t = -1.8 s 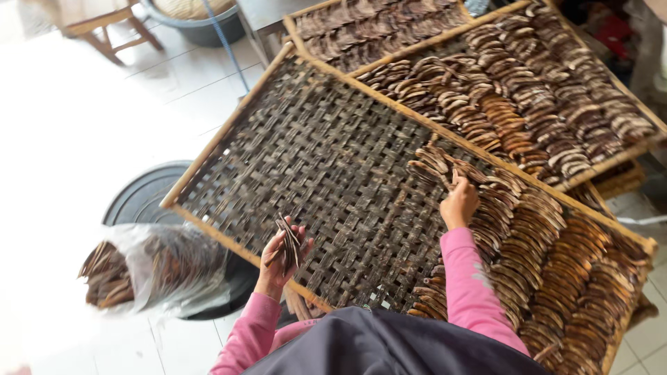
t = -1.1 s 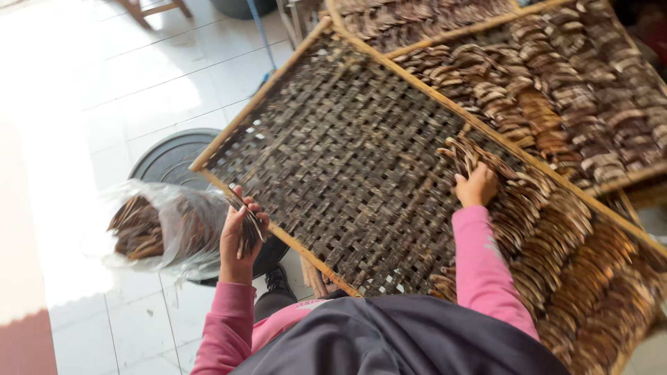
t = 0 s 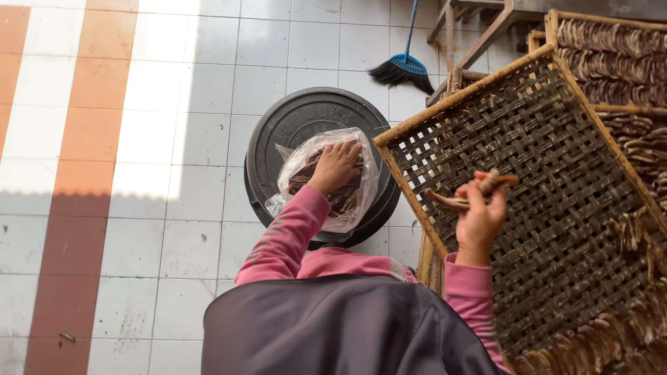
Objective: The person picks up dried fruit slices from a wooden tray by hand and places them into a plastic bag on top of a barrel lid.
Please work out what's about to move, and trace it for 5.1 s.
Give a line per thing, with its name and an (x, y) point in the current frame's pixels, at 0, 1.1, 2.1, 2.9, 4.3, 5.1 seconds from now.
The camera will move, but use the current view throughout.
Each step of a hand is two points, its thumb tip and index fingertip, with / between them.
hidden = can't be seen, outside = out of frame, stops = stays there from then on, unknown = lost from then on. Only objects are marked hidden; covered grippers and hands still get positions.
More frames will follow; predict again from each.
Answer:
clear plastic bag of dried fruit: (327, 182) (330, 190) (329, 185) (332, 188) (296, 185) (313, 163)
left hand: (356, 166)/(361, 144) (316, 138)/(327, 123) (331, 150)/(329, 133) (328, 176)/(324, 159) (335, 189)/(327, 166) (577, 251)/(599, 256)
right hand: (472, 184)/(477, 177) (335, 168)/(326, 148) (325, 171)/(332, 149) (328, 174)/(334, 146) (451, 294)/(468, 278) (513, 352)/(524, 341)

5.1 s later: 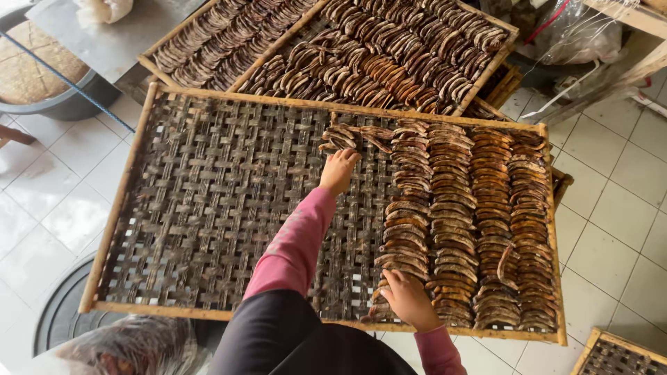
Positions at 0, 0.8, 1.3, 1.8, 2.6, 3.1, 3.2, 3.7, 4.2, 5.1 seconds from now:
bunch of dark dried fruit slices: (338, 139) (339, 126) (336, 132) (290, 133) (320, 130) (297, 143) (296, 146) (312, 132) (320, 152) (262, 268)
bunch of brown dried fruit slices: (376, 136) (376, 136) (378, 131) (334, 132) (367, 130) (336, 130) (351, 120) (391, 135) (366, 136) (297, 261)
left hand: (347, 170)/(360, 156) (339, 138)/(331, 124) (338, 146)/(347, 138) (303, 127)/(300, 123) (314, 134)/(312, 121) (277, 128)/(282, 121) (288, 123)/(290, 121) (328, 127)/(326, 120) (334, 161)/(334, 152) (269, 259)/(269, 251)
right hand: (383, 291)/(386, 269) (365, 142)/(368, 135) (394, 118)/(394, 117) (328, 133)/(328, 129) (358, 121)/(361, 117) (334, 114)/(335, 115) (353, 106)/(352, 108) (382, 122)/(386, 124) (361, 134)/(362, 130) (290, 256)/(287, 254)

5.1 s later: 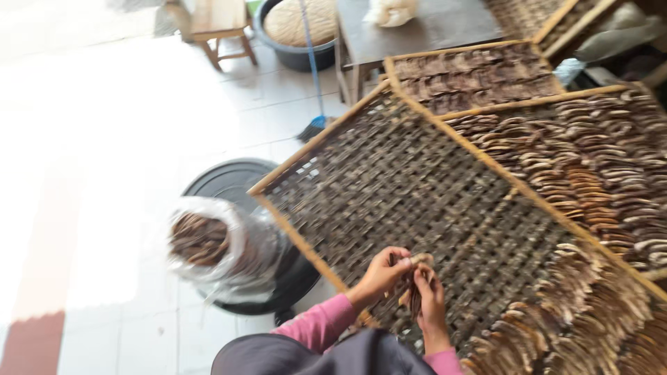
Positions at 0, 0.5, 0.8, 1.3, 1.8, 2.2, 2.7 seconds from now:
clear plastic bag of dried fruit: (221, 250) (221, 250) (221, 250) (218, 216) (215, 219) (212, 221) (202, 221)
bunch of dark dried fruit slices: (397, 266) (240, 258) (165, 240) hidden hidden hidden hidden
bunch of brown dried fruit slices: (418, 281) (265, 255) (201, 245) (160, 199) (206, 227) (199, 226) hidden
left hand: (406, 263)/(405, 256) (251, 261)/(243, 241) (163, 226)/(168, 213) (192, 261)/(188, 234) (178, 271)/(185, 252) (181, 275)/(188, 253) (158, 245)/(158, 230)
right hand: (419, 274)/(415, 269) (258, 244)/(261, 237) (190, 241)/(190, 225) (161, 209)/(155, 196) (218, 241)/(208, 232) (206, 228)/(198, 222) (185, 226)/(187, 219)

